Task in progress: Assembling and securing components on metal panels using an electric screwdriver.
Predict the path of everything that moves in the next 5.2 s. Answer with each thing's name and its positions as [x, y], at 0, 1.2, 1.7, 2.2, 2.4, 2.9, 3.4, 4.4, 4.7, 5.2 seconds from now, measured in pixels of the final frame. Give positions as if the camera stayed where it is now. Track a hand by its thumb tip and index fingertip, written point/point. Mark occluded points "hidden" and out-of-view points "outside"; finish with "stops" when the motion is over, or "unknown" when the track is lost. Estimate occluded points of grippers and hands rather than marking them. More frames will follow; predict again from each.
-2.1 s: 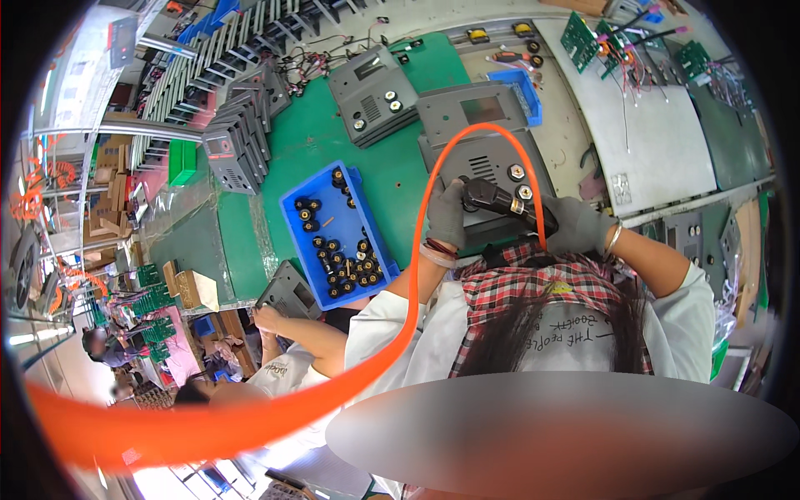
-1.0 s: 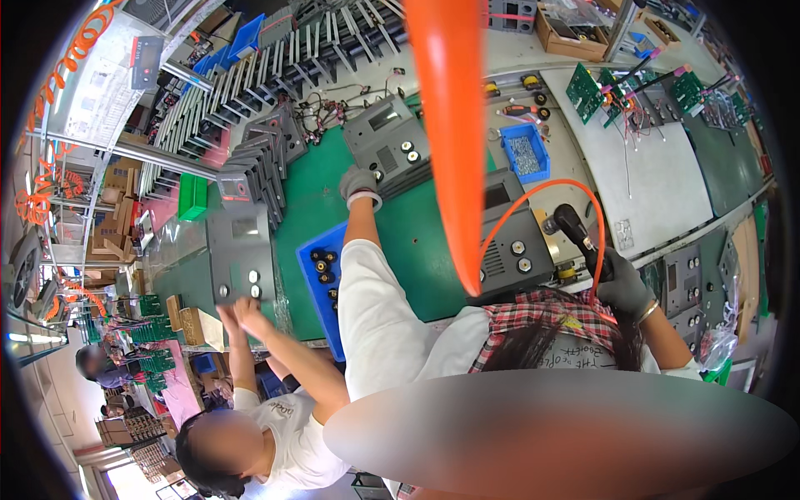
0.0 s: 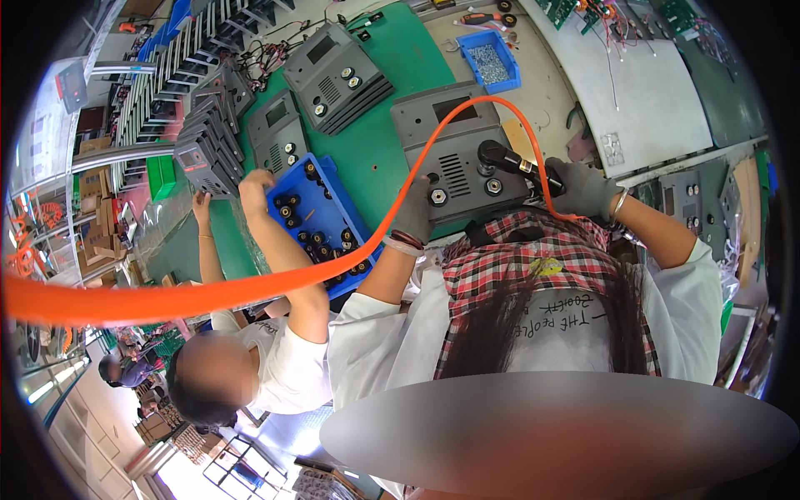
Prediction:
black power driver with orange hose: [516, 165] [528, 191] [476, 191] [478, 170] [475, 158] [548, 152] [524, 171] [525, 175] [527, 196] [527, 205]
gray metal panel: [454, 151] [455, 151] [456, 151] [449, 123] [445, 102] [326, 68] stops
gray metal panel: hidden hidden hidden [461, 204] [461, 204] [461, 204] [461, 204] [461, 156] [462, 147] [462, 157]
left hand: [425, 182]/[435, 177] [425, 183]/[427, 183] [439, 202]/[440, 184] [435, 153]/[438, 145] [412, 140]/[412, 133] [308, 109]/[300, 109] [403, 165]/[392, 172] [432, 200]/[425, 201] [428, 197]/[430, 183] [428, 181]/[432, 189]
right hand: [551, 205]/[551, 171] [566, 220]/[560, 189] [525, 222]/[508, 176] [525, 215]/[515, 171] [526, 203]/[518, 162] [571, 206]/[571, 181] [557, 209]/[557, 182] [559, 214]/[555, 187] [567, 223]/[561, 199] [565, 224]/[560, 200]

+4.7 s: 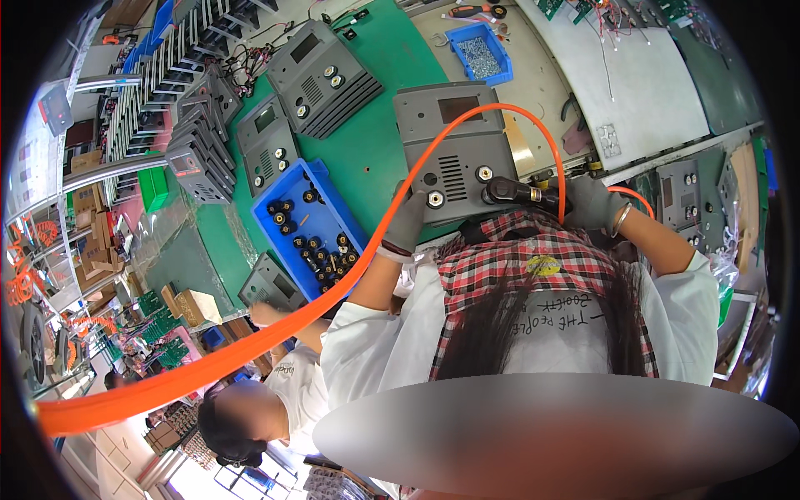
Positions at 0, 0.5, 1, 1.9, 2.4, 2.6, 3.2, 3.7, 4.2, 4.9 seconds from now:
black power driver with orange hose: [522, 192] [523, 201] [490, 177] [534, 157] [550, 162] [534, 168] [530, 166] [512, 172] [516, 177] [522, 194]
gray metal panel: [455, 150] [455, 158] [466, 119] [297, 68] [306, 67] stops
left hand: [422, 197]/[422, 183] [421, 181]/[426, 189] [440, 148]/[444, 156] [293, 111]/[288, 104] [276, 97]/[276, 101] [286, 108]/[283, 105] [284, 107]/[272, 102] [428, 198]/[417, 195] [431, 199]/[419, 189] [429, 191]/[433, 185]
right hand: [564, 219]/[558, 195] [562, 220]/[557, 196] [546, 209]/[530, 170] [560, 206]/[559, 180] [574, 211]/[570, 184] [568, 210]/[563, 185] [561, 206]/[561, 180] [551, 204]/[549, 178] [552, 205]/[551, 183] [557, 211]/[553, 190]

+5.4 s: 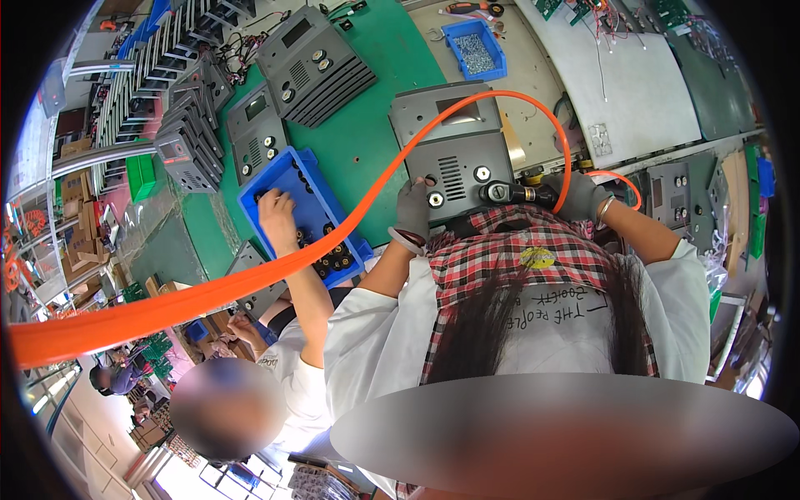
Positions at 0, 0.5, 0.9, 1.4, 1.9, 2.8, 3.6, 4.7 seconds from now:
black power driver with orange hose: [518, 194] [486, 173] [486, 168] [491, 143] [552, 154] [519, 157] [529, 148] [519, 128]
gray metal panel: [451, 150] [463, 118] [455, 107] [403, 67] [296, 53] stops
gray metal panel: hidden [458, 212] [458, 212] [458, 212] [458, 212] [461, 153] [454, 155] [454, 155]
left hand: [419, 177]/[430, 182] [431, 148]/[441, 154] [432, 145]/[439, 141] [380, 111]/[375, 101] [281, 103]/[274, 97] [419, 186]/[409, 187] outside outside
right hand: [547, 204]/[547, 187] [536, 203]/[523, 170] [527, 206]/[519, 175] [529, 195]/[522, 162] [568, 207]/[569, 190] [557, 201]/[547, 176] [565, 182]/[552, 163] [558, 162]/[544, 146]

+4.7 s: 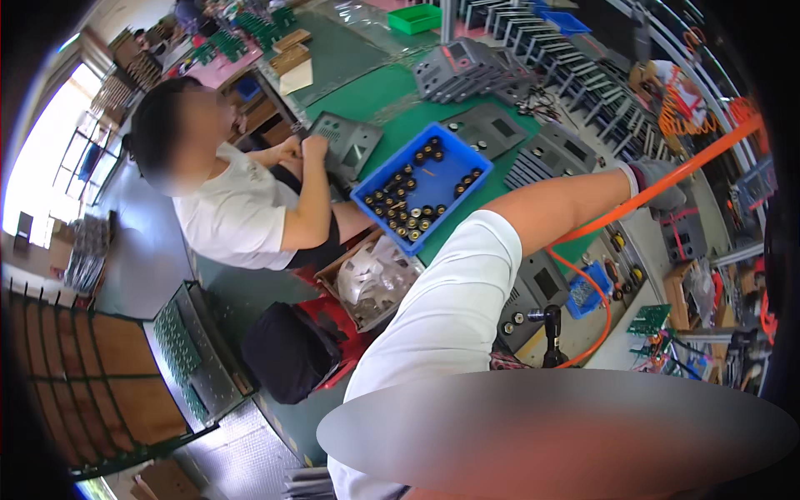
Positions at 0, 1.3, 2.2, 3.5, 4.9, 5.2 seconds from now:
black power driver with orange hose: [552, 337] [544, 333] [539, 335] [532, 345] [527, 344] [525, 350]
gray metal panel: [531, 296] [517, 293] [515, 294] [527, 291] stops
left hand: [673, 199]/[682, 186] [497, 282]/[488, 282] [493, 292]/[488, 290] [484, 300]/[486, 293] [485, 289]/[487, 294] [487, 286]/[489, 292]
right hand: [541, 376]/[546, 361] [535, 366]/[537, 361] [534, 366]/[538, 360] [524, 378]/[534, 364] [512, 383]/[522, 375] [512, 387]/[523, 378]

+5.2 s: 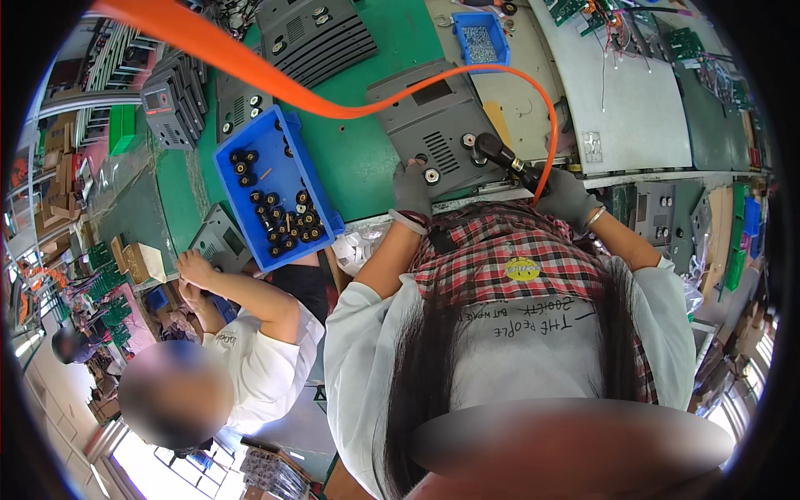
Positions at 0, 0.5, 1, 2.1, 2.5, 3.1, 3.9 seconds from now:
black power driver with orange hose: [508, 160] [509, 168] [509, 168] [488, 136] [484, 140] [532, 89] [576, 153]
gray metal panel: [436, 129] [438, 128] [435, 126] [429, 36] [454, 49] [419, 35] [298, 11]
left hand: [412, 160]/[420, 161] [413, 162]/[421, 164] [412, 161]/[420, 162] [426, 96]/[424, 97] [415, 95]/[420, 98] [398, 89]/[400, 82] [262, 52]/[258, 53]
right hand: [537, 203]/[537, 180] [534, 206]/[534, 185] [535, 206]/[535, 186] [513, 191]/[515, 162] [519, 188]/[519, 151] [547, 159]/[551, 130] [566, 211]/[568, 190]

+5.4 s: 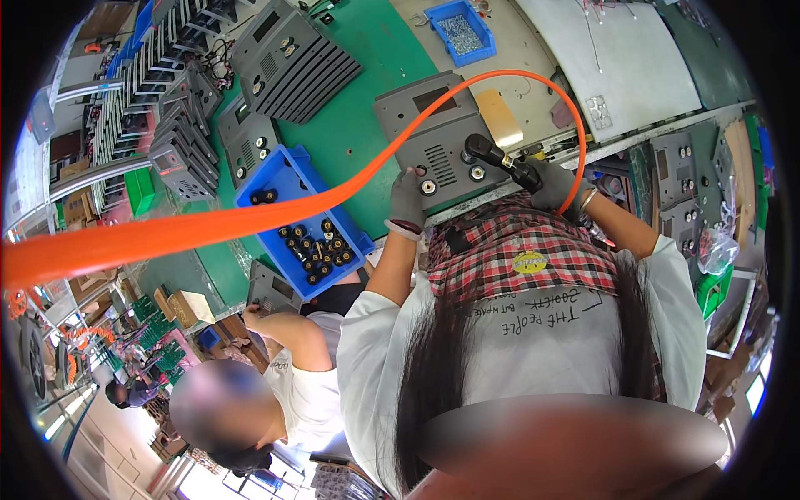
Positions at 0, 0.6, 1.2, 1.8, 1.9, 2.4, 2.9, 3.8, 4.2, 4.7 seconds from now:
black power driver with orange hose: [501, 160] [498, 157] [510, 164] [507, 162] [507, 161] [481, 174] [474, 151] [532, 136] [511, 140] [497, 153]
gray metal panel: [440, 137] [435, 138] [428, 131] [422, 130] [421, 130] [433, 120] [422, 65] [265, 43] [254, 49] [254, 49]
left hand: [411, 169]/[421, 173] [416, 174]/[424, 175] [418, 170]/[426, 169] [415, 170]/[425, 170] [414, 169]/[425, 169] [420, 157]/[425, 156] [403, 118]/[410, 114] [247, 95]/[243, 90] [248, 87]/[241, 93] [414, 168]/[418, 171]
right hand: [535, 198]/[526, 172] [531, 196]/[530, 175] [541, 203]/[536, 173] [534, 203]/[530, 175] [533, 202]/[530, 174] [523, 206]/[515, 182] [516, 195]/[502, 160] [556, 183]/[551, 160] [524, 188]/[540, 157] [523, 187]/[523, 159]

